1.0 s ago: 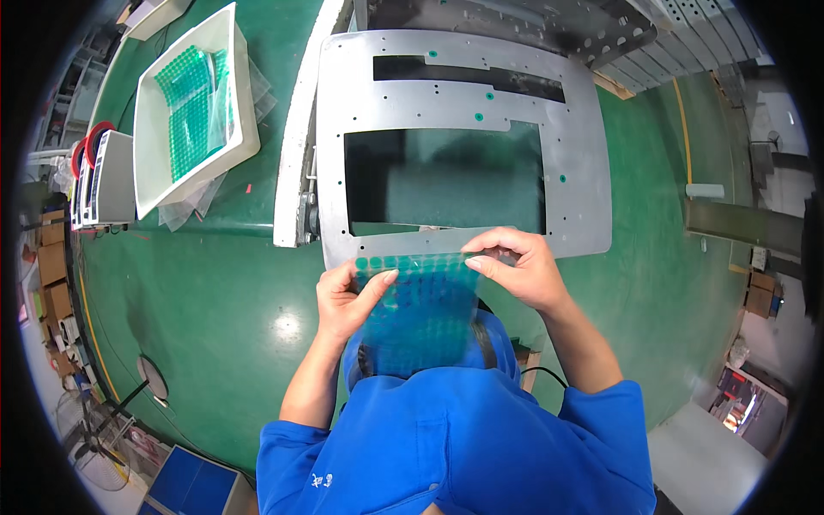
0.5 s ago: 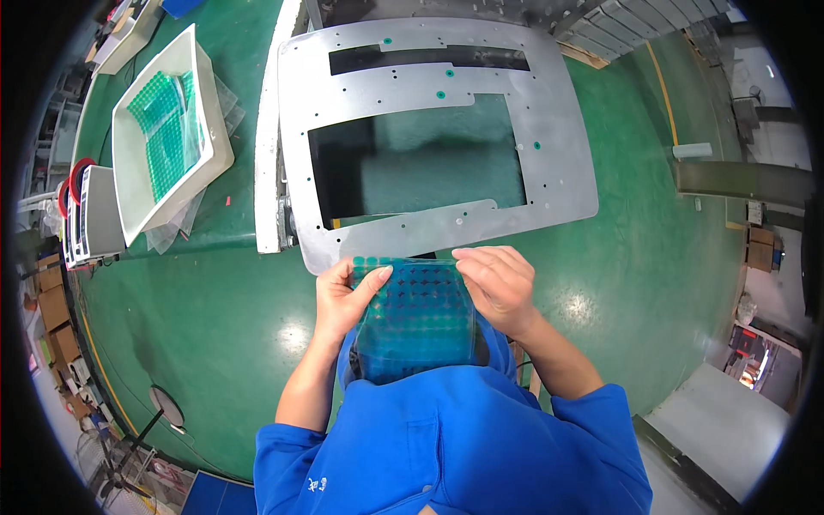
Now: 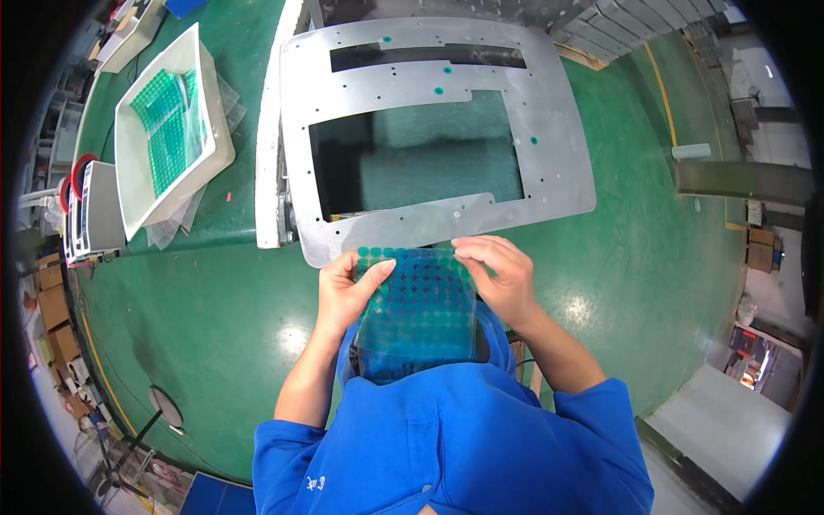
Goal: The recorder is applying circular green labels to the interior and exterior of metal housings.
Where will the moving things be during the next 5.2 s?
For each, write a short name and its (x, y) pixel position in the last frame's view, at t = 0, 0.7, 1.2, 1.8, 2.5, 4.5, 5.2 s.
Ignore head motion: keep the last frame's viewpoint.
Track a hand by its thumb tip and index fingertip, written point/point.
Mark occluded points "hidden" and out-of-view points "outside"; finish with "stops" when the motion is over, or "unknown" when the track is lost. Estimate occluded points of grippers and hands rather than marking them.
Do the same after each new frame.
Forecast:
sheet of round green labels: (415, 310) (411, 309) (409, 309) (395, 302) (334, 297) (323, 304) (322, 302)
right hand: (467, 255)/(466, 253) (471, 205)/(472, 205) (470, 203)/(470, 204) (461, 196)/(461, 189) (352, 209)/(348, 207) (331, 166)/(333, 163) (331, 168)/(331, 161)

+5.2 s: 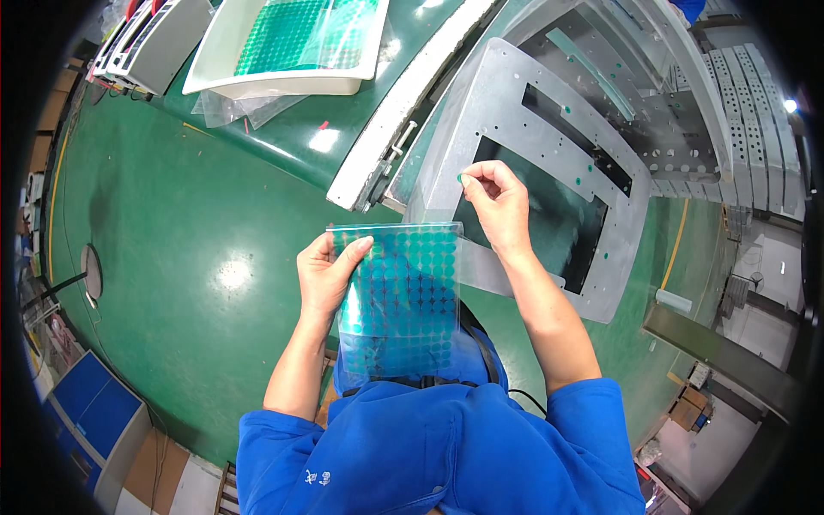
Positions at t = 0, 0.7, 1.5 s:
sheet of round green labels: (398, 300) (403, 322) (572, 33)
gray metal housing with rectangular cutouts: (545, 182) (538, 182) (612, 114)
small round green label: (460, 178) (443, 171) hidden
left hand: (366, 242)/(365, 237) (388, 281)/(384, 273) outside
right hand: (464, 180)/(467, 174) (495, 253)/(506, 257) (654, 235)/(641, 218)

